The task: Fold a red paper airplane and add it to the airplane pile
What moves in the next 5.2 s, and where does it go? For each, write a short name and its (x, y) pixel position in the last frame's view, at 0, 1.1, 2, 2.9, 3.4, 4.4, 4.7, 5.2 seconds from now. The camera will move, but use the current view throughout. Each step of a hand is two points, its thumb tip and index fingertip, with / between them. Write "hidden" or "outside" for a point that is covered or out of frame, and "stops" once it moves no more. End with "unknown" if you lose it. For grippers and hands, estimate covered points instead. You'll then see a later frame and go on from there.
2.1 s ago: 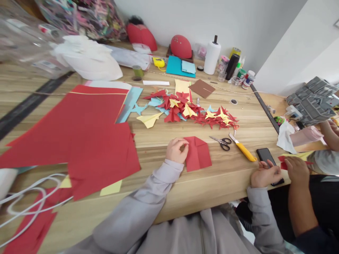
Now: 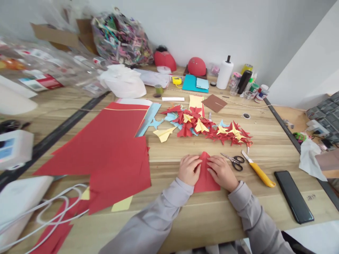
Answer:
right hand: (209, 168)/(205, 164) (216, 162)/(211, 156) (214, 164)/(209, 159) (212, 164)/(205, 158) stops

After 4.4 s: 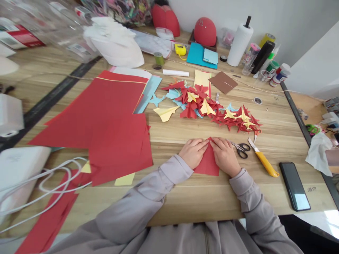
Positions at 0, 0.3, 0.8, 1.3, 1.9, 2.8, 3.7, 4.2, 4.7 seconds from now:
small folded red paper sheet: (208, 159) (208, 159) (208, 159) (209, 159) (208, 158) (208, 158) (195, 158) (200, 158) (205, 159)
left hand: (204, 151)/(210, 146) (205, 151)/(210, 146) (205, 151)/(209, 146) (205, 151)/(209, 146) (205, 151)/(209, 147) (201, 154)/(202, 151) (192, 149)/(191, 150) (203, 149)/(195, 151) (210, 139)/(208, 139)
right hand: (215, 149)/(208, 142) (214, 149)/(208, 142) (214, 148)/(208, 142) (213, 147)/(209, 142) (213, 148)/(209, 138) (214, 146)/(209, 138) (206, 145)/(206, 145) (209, 145)/(207, 145) (211, 143)/(210, 146)

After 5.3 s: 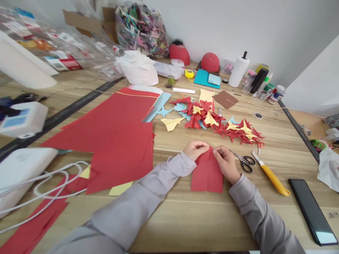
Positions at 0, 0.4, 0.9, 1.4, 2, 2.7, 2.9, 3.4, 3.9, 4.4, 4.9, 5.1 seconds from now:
small folded red paper sheet: (208, 171) (208, 176) (212, 166) (207, 175) (209, 176) (204, 161) (209, 169) (209, 172) (210, 173) (208, 178) (208, 174) (206, 174)
left hand: (211, 148)/(210, 149) (210, 153)/(211, 155) (205, 149)/(203, 151) (212, 152)/(212, 152) (213, 152)/(211, 152) (205, 140)/(201, 140) (210, 145)/(207, 145) (211, 145)/(209, 149) (211, 146)/(209, 150) (212, 154)/(210, 158) (207, 155)/(208, 158) (205, 154)/(206, 156)
right hand: (213, 151)/(214, 155) (213, 151)/(214, 154) (222, 145)/(223, 148) (213, 152)/(214, 155) (212, 153)/(213, 157) (218, 151)/(220, 153) (216, 150)/(214, 153) (209, 156)/(210, 158) (209, 155)/(210, 158) (213, 151)/(213, 155) (216, 148)/(217, 153) (216, 147)/(217, 152)

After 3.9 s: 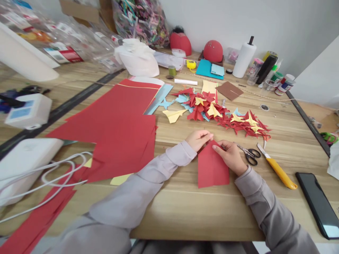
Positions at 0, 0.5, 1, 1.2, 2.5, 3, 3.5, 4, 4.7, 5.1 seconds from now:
small folded red paper sheet: (213, 165) (212, 170) (212, 166) (209, 166) (213, 157) (213, 161) (211, 156) (214, 157) stops
left hand: (214, 137)/(212, 142) (215, 146)/(213, 150) (210, 147)/(212, 150) (208, 145)/(210, 148) (214, 144)/(210, 142) (217, 144)/(213, 145) (212, 132)/(210, 137) (211, 141)/(212, 142) (213, 144)/(214, 141) (213, 144)/(216, 139)
right hand: (212, 147)/(213, 150) (216, 143)/(216, 147) (219, 140)/(220, 145) (220, 139)/(221, 144) (216, 143)/(217, 147) (212, 148)/(215, 150) (218, 142)/(216, 148) (220, 145)/(220, 142) (215, 155)/(215, 145) (213, 168)/(214, 147)

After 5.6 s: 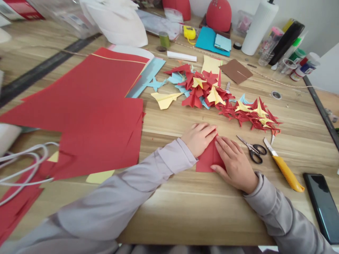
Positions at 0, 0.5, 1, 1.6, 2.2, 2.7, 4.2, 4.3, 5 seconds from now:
left hand: (213, 137)/(217, 132) (213, 137)/(216, 133) (212, 138)/(217, 133) (212, 138)/(217, 133) (213, 138)/(217, 133) (213, 138)/(217, 133) (216, 144)/(217, 132) stops

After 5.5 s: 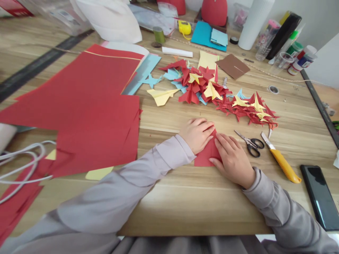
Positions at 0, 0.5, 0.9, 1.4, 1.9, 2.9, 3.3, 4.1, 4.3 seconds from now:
small folded red paper sheet: (210, 151) (211, 152) (213, 153) (215, 151) (217, 148) (217, 146) (217, 146) (212, 148) (211, 149)
left hand: (213, 137)/(215, 129) (214, 136)/(216, 129) (214, 137)/(216, 128) (214, 135)/(217, 126) (214, 143)/(215, 136) (214, 150)/(217, 144) (214, 152)/(217, 143) (204, 135)/(203, 131) (206, 137)/(206, 130)
right hand: (210, 158)/(212, 141) (210, 159)/(213, 140) (210, 159)/(213, 142) (216, 178)/(220, 160) (216, 177)/(220, 159) (217, 138)/(214, 128) (217, 133)/(213, 124) (216, 136)/(211, 131) (215, 137)/(211, 131)

